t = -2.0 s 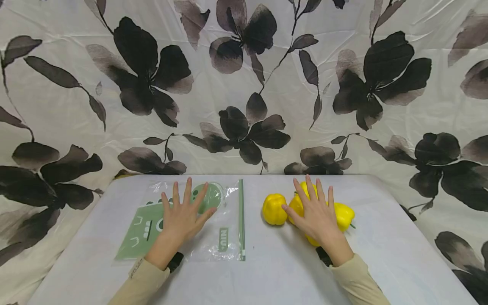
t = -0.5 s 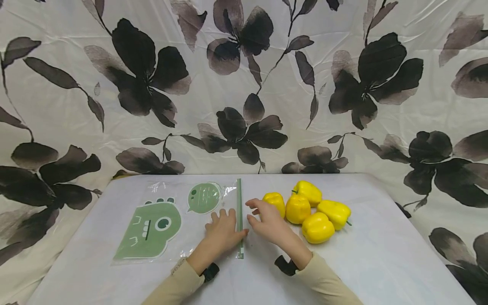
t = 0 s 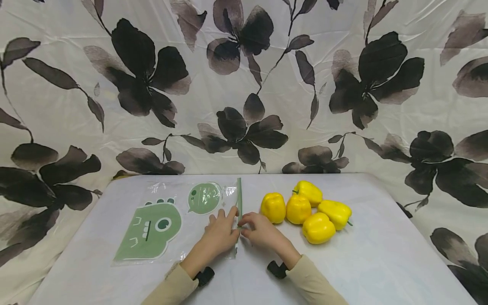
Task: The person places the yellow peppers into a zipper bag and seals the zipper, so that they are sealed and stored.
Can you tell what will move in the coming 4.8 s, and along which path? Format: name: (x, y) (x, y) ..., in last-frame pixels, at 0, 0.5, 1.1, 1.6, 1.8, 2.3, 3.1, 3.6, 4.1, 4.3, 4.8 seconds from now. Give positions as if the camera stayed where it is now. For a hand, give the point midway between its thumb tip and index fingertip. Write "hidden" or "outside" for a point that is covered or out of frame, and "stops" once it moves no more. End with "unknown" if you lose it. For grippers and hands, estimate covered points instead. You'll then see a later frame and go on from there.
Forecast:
yellow bell pepper: (273, 208) (273, 208) (273, 208) (272, 208) (271, 208) (260, 213) (245, 205) (232, 202) (228, 199) stops
left hand: (230, 223) (232, 234) (230, 232) (230, 231) (231, 231) (234, 230) stops
right hand: (234, 227) (235, 229) (239, 217) (267, 204) (264, 205) (254, 213) (241, 206) (231, 203) (229, 199) (229, 196) (232, 193)

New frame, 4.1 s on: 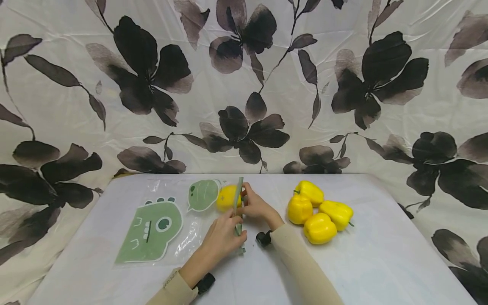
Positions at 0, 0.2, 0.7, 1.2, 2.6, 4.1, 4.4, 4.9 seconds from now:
yellow bell pepper: (300, 209) (300, 209) (300, 209) (300, 209) (292, 200) (243, 213) (235, 215) (226, 214)
right hand: (230, 198) (230, 195) (233, 192) (284, 183) (284, 199) (236, 213) (236, 211) (232, 210)

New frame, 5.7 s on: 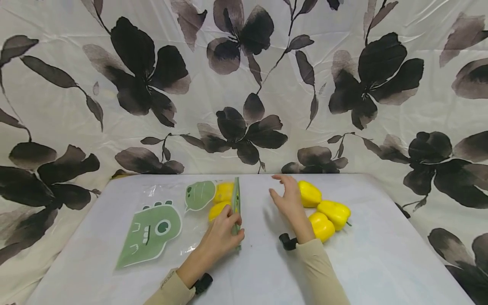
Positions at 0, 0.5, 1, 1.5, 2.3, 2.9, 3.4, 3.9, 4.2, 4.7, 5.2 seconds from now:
yellow bell pepper: (309, 194) (307, 195) (305, 193) (297, 188) (258, 198) (249, 208) (239, 211) (236, 212) (227, 213) (218, 215) (214, 215)
right hand: (263, 184) (289, 189) (289, 190) (286, 186) (257, 195) (247, 207) (236, 211) (237, 212) (232, 217) (229, 216) (278, 205)

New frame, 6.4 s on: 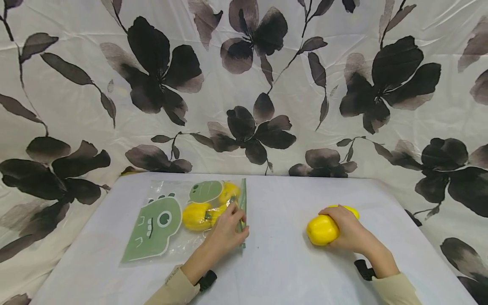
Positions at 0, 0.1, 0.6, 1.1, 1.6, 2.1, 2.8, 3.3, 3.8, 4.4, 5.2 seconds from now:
yellow bell pepper: (323, 230) (321, 225) (305, 190) (277, 173) (260, 192) (249, 196) (240, 195) (230, 195) (228, 195) stops
right hand: (315, 227) (313, 223) (297, 192) (271, 175) (253, 191) (243, 195) (240, 196) (235, 194) (233, 193) (248, 190) (342, 216)

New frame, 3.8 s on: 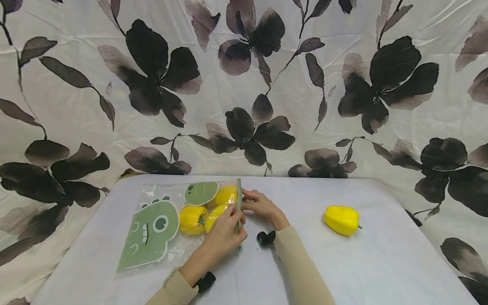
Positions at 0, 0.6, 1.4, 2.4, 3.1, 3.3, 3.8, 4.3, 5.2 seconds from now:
yellow bell pepper: (342, 220) (342, 220) (343, 220) (341, 215) (302, 178) (283, 175) (254, 198) (241, 207) (227, 209)
right hand: (233, 195) (247, 191) (342, 217) (340, 212) (303, 178) (285, 175) (256, 194) (242, 205) (236, 208)

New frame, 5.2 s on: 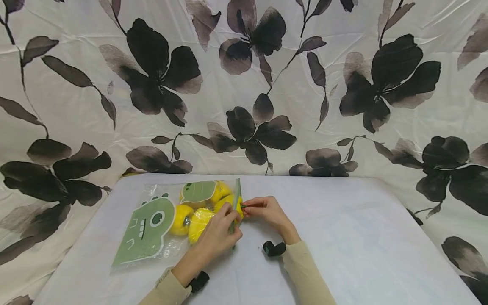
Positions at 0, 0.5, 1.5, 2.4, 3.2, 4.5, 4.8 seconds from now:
yellow bell pepper: (228, 208) (218, 210) (212, 209) stops
left hand: (231, 225) (233, 226) (231, 223) (233, 239) (232, 244) stops
right hand: (237, 207) (232, 210) (244, 216) (237, 235) (237, 244) (233, 205) (231, 194)

